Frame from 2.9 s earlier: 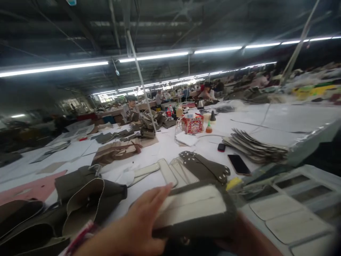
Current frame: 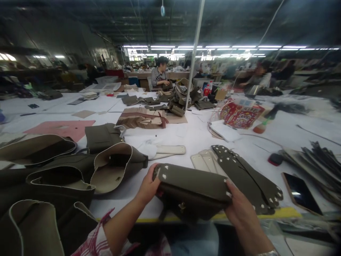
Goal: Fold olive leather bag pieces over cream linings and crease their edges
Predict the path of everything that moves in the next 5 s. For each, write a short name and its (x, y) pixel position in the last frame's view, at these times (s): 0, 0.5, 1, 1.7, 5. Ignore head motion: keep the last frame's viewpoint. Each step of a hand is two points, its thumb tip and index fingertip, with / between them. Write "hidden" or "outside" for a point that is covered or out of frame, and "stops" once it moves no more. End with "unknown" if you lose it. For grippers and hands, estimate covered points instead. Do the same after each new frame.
olive leather handbag body with cream base: (189, 204) (190, 214) (184, 190) outside (193, 230)
olive leather base panel with white tabs: (193, 182) (198, 194) (213, 221) (269, 232) (197, 252)
left hand: (163, 174)/(160, 164) (166, 184)/(168, 173) (177, 195)/(177, 181) (193, 231)/(184, 234) (163, 241)/(161, 254)
right hand: (224, 179)/(222, 179) (234, 190)/(229, 187) (245, 229)/(239, 222) (305, 242)/(300, 236) outside/(220, 248)

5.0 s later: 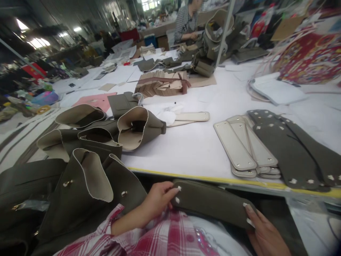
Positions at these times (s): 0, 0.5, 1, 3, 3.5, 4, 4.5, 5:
olive leather handbag body with cream base: (210, 187) (214, 188) (208, 185) (206, 183) (204, 181) (203, 183) (215, 186) (196, 185)
olive leather base panel with white tabs: (212, 203) (215, 203) (210, 200) (207, 197) (205, 196) (204, 196) (208, 197) (201, 195)
left hand: (179, 189)/(177, 197) (175, 186)/(173, 195) (176, 188)/(172, 195) (170, 188)/(168, 195) (170, 187)/(167, 194) (170, 186)/(166, 193) (201, 208)/(204, 188) (225, 216)/(231, 191)

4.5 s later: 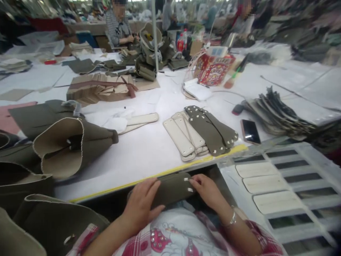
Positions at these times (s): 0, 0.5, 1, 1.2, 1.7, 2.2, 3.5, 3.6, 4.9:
olive leather handbag body with cream base: (168, 178) (153, 184) (154, 184) (153, 184) (155, 183) (153, 183) (164, 185) (159, 183) (161, 185)
olive leather base panel with white tabs: (164, 191) (159, 192) (162, 190) (161, 190) (161, 189) (159, 190) (165, 200) (164, 200) (161, 198)
left hand: (159, 204)/(159, 184) (181, 199)/(181, 176) (180, 198)/(187, 178) (179, 198)/(188, 181) (178, 198)/(188, 182) (176, 197)/(185, 181) (185, 222)/(197, 192) (179, 222)/(188, 186) (126, 199)/(124, 205)
right hand: (190, 179)/(192, 185) (191, 180)/(194, 185) (190, 180)/(195, 185) (191, 181)/(195, 186) (190, 180)/(194, 185) (188, 179)/(194, 185) (198, 202)/(196, 195) (197, 202)/(195, 195) (188, 193)/(190, 185)

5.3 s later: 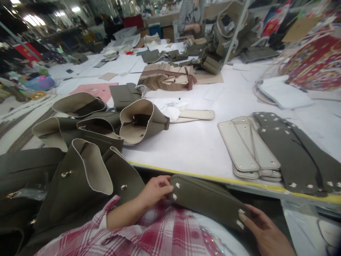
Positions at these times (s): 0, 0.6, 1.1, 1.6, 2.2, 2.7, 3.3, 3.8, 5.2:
olive leather handbag body with cream base: (208, 188) (209, 186) (209, 187) (210, 214) (218, 195) (243, 203) (229, 196) (231, 202) (223, 192)
olive leather base panel with white tabs: (207, 202) (208, 201) (208, 200) (212, 198) (217, 208) (212, 199) (214, 201) (214, 204) (214, 204)
left hand: (174, 188)/(170, 192) (172, 186)/(171, 190) (173, 184)/(170, 188) (177, 179)/(177, 170) (177, 185)/(183, 174) (179, 182)/(183, 171) (180, 181)/(183, 171) (179, 184)/(176, 177) (184, 192)/(184, 179)
right hand: (241, 214)/(243, 206) (242, 213)/(244, 204) (242, 213)/(244, 203) (244, 212)/(246, 202) (253, 227)/(254, 217) (202, 212)/(206, 181) (187, 194)/(192, 177) (189, 194)/(193, 178) (188, 202)/(192, 181)

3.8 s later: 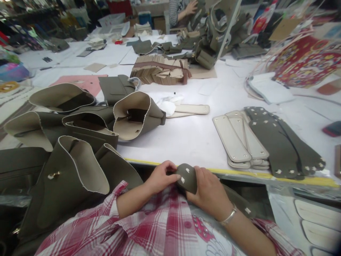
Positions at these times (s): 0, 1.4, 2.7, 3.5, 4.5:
olive leather handbag body with cream base: (229, 191) (221, 182) (221, 185) (209, 176) (247, 147)
olive leather base panel with white tabs: (213, 193) (213, 194) (212, 195) (204, 188) (236, 177)
left hand: (179, 178)/(176, 171) (184, 185)/(183, 172) (185, 180)/(186, 174) (181, 175)/(176, 168) unknown
right hand: (189, 186)/(193, 171) (188, 194)/(191, 174) (186, 192)/(190, 171) (245, 200)/(244, 210) outside/(334, 246)

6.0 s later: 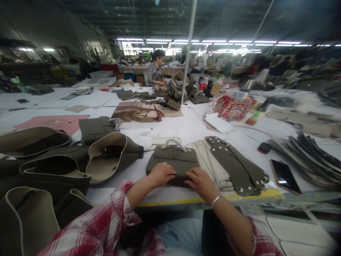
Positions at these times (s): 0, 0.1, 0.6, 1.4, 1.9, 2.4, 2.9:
olive leather handbag body with cream base: (173, 162) (173, 162) (174, 162) (157, 151) (157, 158) (172, 160) (164, 141)
olive leather base panel with white tabs: (175, 181) (174, 181) (173, 179) (172, 166) (171, 175) (165, 179) (171, 181)
left hand: (175, 177)/(177, 175) (175, 176)/(177, 174) (165, 168)/(165, 158) (171, 172)/(171, 175) (166, 182)/(169, 181) (158, 163)/(164, 166) (162, 159)/(165, 165)
right hand: (186, 181)/(186, 176) (183, 181)/(184, 176) (182, 173)/(185, 174) (180, 167)/(179, 173) (172, 162)/(172, 166) (168, 167)/(170, 173) (174, 159)/(171, 165)

